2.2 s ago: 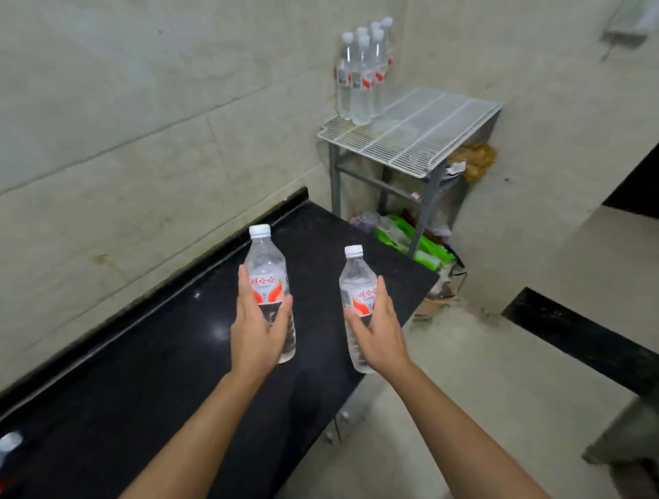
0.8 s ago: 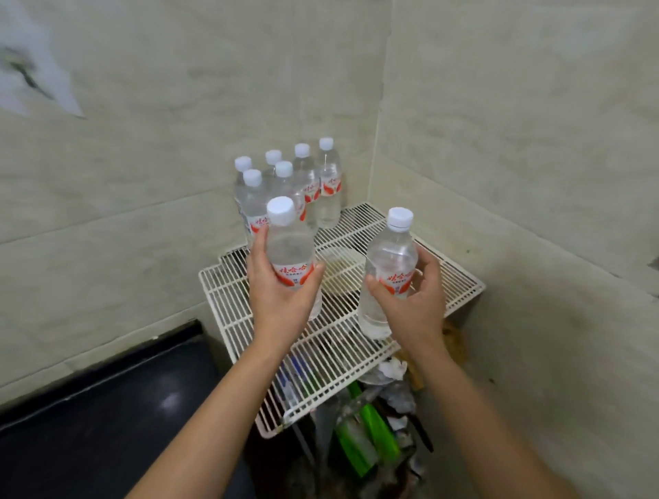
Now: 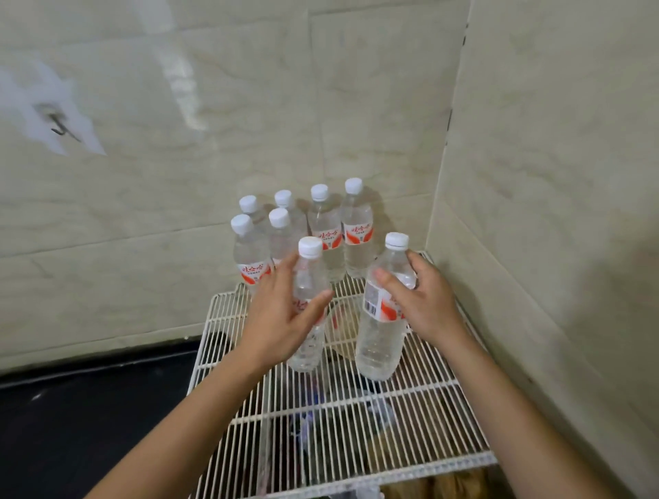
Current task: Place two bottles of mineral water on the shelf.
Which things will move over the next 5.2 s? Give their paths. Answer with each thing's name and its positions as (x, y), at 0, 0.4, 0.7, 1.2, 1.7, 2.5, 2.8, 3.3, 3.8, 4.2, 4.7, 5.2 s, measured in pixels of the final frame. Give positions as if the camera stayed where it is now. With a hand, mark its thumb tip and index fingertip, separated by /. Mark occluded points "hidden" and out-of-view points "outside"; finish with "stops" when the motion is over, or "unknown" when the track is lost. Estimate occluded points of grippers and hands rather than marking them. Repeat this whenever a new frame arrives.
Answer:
white-capped water bottle: (308, 307) (345, 236) (331, 247) (330, 259) (333, 247) stops
white-capped water bottle: (385, 309) (404, 277) (372, 245) (361, 251) (365, 244) stops
left hand: (333, 291)/(303, 248) (366, 228)/(329, 199) (351, 230)/(313, 201) (337, 243)/(315, 198) (256, 309)/(235, 287) outside unknown
right hand: (377, 270)/(382, 262) (390, 242)/(404, 232) (353, 214)/(371, 201) (347, 217)/(365, 203) (331, 287)/(350, 257) outside outside outside outside outside outside outside

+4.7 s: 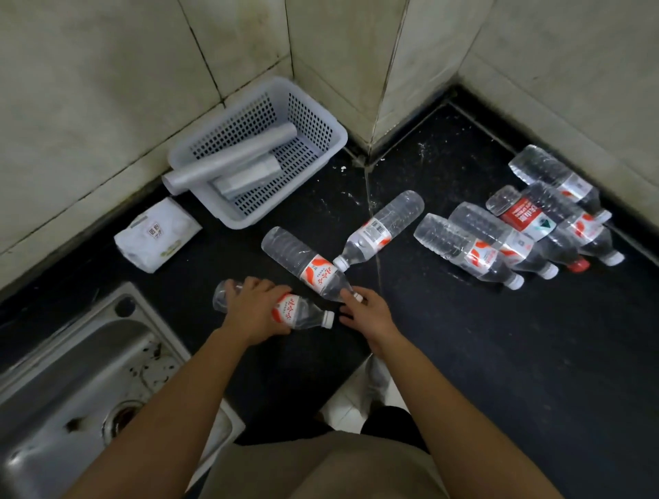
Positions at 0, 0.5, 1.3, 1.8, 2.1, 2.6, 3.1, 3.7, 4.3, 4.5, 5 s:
white-capped water bottle: (274, 307) (267, 271) (262, 299) (605, 419) outside hidden hidden hidden hidden hidden hidden
white-capped water bottle: (310, 265) (352, 246) (363, 290) outside outside hidden hidden hidden hidden hidden hidden
left hand: (291, 330)/(290, 288) (289, 286)/(263, 261) (290, 284)/(269, 277) outside/(627, 333) outside unknown
right hand: (342, 293)/(344, 295) (362, 241)/(363, 222) (365, 277)/(393, 257) outside unknown

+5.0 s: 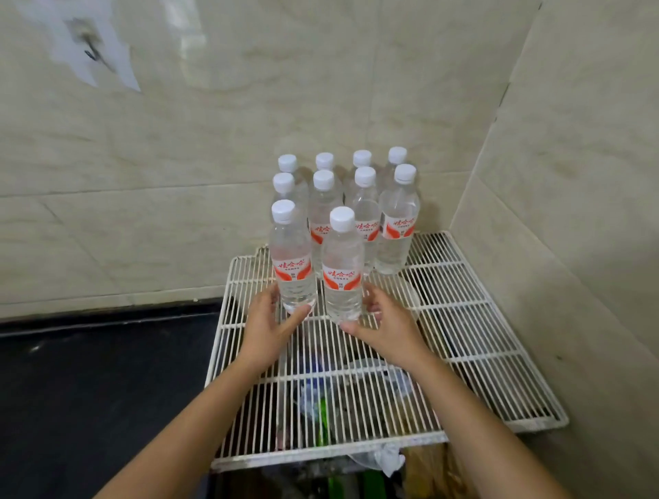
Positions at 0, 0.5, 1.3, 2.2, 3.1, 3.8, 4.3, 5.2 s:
white-capped water bottle: (342, 266) (329, 251) stops
left hand: (310, 307)/(290, 280) (303, 299)/(297, 281) (265, 312)/(238, 278) unknown
right hand: (337, 323)/(360, 279) (326, 296)/(338, 273) (348, 309)/(365, 265) outside outside outside outside outside

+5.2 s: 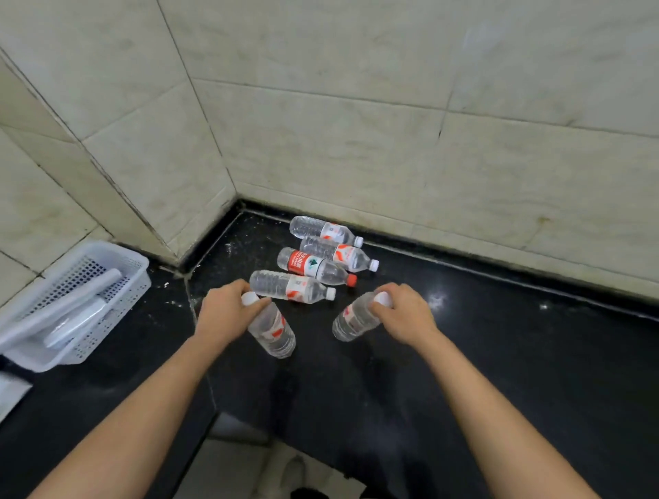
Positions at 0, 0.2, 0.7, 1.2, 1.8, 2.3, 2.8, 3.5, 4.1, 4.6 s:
white-capped water bottle: (270, 326) (274, 321) (261, 314) (282, 310) (322, 316) (460, 425) outside hidden hidden hidden
white-capped water bottle: (359, 317) (358, 326) (350, 322) (355, 325) (372, 325) outside hidden hidden hidden hidden
left hand: (269, 299)/(250, 301) (273, 284)/(255, 290) (242, 285)/(239, 289) (293, 296)/(292, 287) (343, 253)/(357, 268) (548, 378)/(535, 370) unknown
right hand: (373, 303)/(375, 297) (367, 309)/(354, 287) (344, 298)/(348, 279) (342, 310)/(363, 299) (396, 283)/(395, 288) outside unknown

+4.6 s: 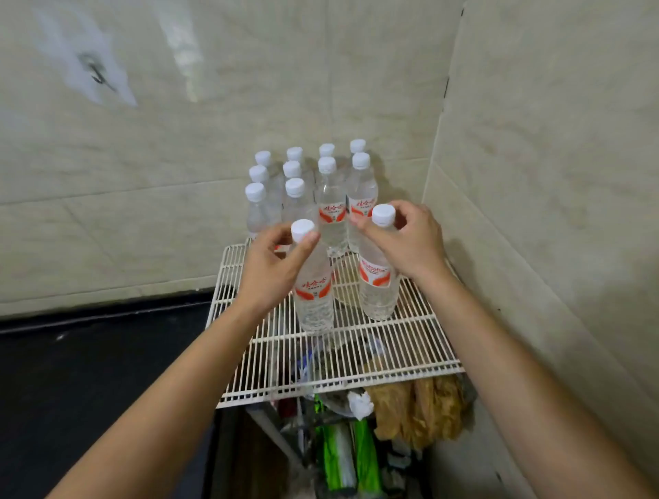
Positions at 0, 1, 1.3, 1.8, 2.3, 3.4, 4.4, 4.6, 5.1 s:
white-capped water bottle: (311, 278) (309, 277) (331, 257) (334, 226) (336, 227) (324, 233) hidden hidden hidden
white-capped water bottle: (379, 264) (391, 283) (399, 274) (382, 242) (365, 222) (354, 237) hidden hidden hidden
left hand: (316, 232)/(314, 229) (318, 234)/(311, 220) (342, 215)/(332, 204) (339, 188)/(329, 176) (344, 199)/(339, 182) (109, 419)/(83, 401) outside outside outside
right hand: (352, 215)/(373, 218) (378, 232)/(390, 216) (397, 217)/(417, 221) (382, 195)/(390, 205) (363, 208)/(358, 171) (211, 356)/(226, 302) outside outside outside

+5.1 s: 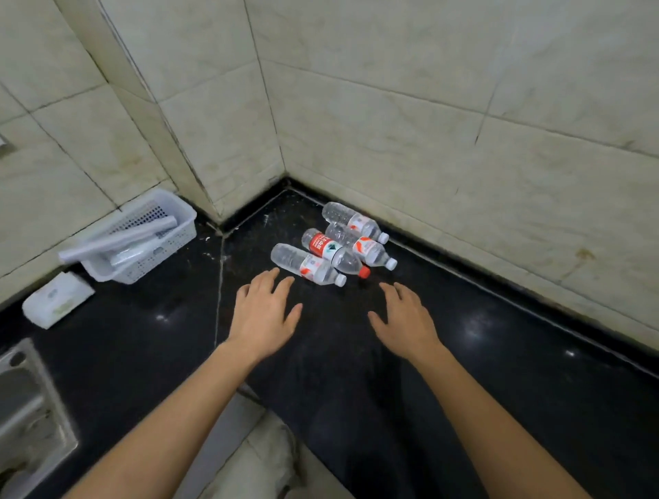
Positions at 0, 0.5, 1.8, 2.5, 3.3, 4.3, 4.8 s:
white-capped water bottle: (307, 264) (307, 264) (304, 293) (314, 283) (326, 287) (334, 295) (330, 293)
red-capped water bottle: (335, 253) (335, 253) (368, 330) (368, 325) (384, 335) (390, 351) (384, 366)
left hand: (298, 307)/(287, 278) (303, 271)/(311, 247) (314, 321)/(326, 294) (321, 266)/(327, 262) (341, 264)/(340, 253) (348, 283)/(357, 262) (346, 281)/(356, 259)
right hand: (371, 311)/(385, 282) (350, 273)/(364, 267) (370, 371)/(381, 373) (373, 312)/(371, 295) (404, 321)/(422, 314) (410, 342)/(427, 320) (382, 353)/(400, 340)

